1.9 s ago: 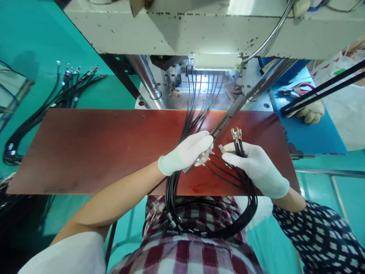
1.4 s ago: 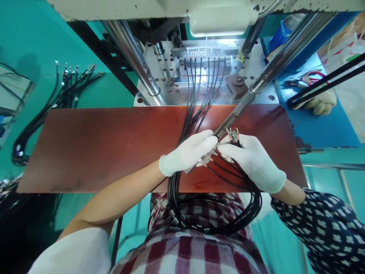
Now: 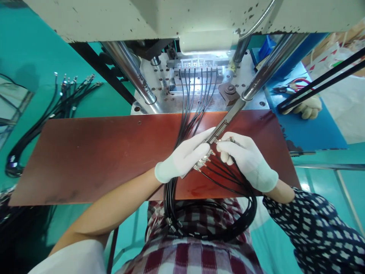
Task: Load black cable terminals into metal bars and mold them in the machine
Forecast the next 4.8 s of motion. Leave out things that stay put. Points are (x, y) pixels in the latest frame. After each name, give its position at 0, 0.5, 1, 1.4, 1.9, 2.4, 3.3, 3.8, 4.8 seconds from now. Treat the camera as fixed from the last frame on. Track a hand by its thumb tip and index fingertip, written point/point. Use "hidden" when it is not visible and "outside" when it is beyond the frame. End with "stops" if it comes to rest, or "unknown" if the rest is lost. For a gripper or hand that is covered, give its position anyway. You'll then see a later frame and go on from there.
long metal bar: (218, 131) (221, 130) (223, 133) (223, 135) (220, 136) (219, 137) (220, 139) stops
left hand: (208, 148)/(215, 129) (209, 149)/(219, 131) (210, 149)/(221, 134) (211, 154)/(219, 131) (209, 148)/(219, 133) (209, 149)/(221, 134) (210, 150)/(221, 137) (211, 157)/(221, 137) (211, 156)/(225, 139)
right hand: (217, 143)/(225, 153) (229, 148)/(223, 152) (226, 142)/(232, 148) (223, 144)/(227, 149) (250, 139)/(241, 153) (228, 141)/(235, 149) (233, 139)/(239, 151) (231, 140)/(235, 151) (241, 144)/(241, 150)

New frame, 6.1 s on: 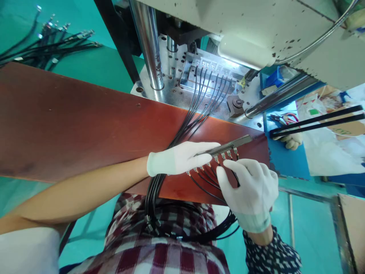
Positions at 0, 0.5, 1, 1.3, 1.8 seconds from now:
left hand: (214, 160)/(226, 153) (212, 157)/(226, 150) (213, 157)/(221, 157) (213, 157)/(222, 158) (212, 155)/(219, 159)
right hand: (223, 163)/(225, 161) (221, 162)/(222, 163) (211, 163)/(213, 169) (205, 168)/(207, 172) (203, 169)/(206, 169)

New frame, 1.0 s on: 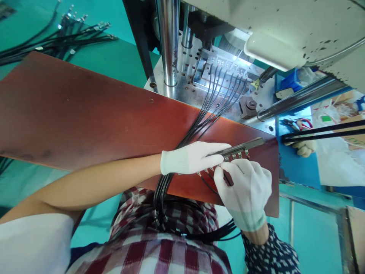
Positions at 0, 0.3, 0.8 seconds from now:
right hand: (222, 164)/(222, 171) (216, 169)/(217, 173) (214, 171)/(216, 170)

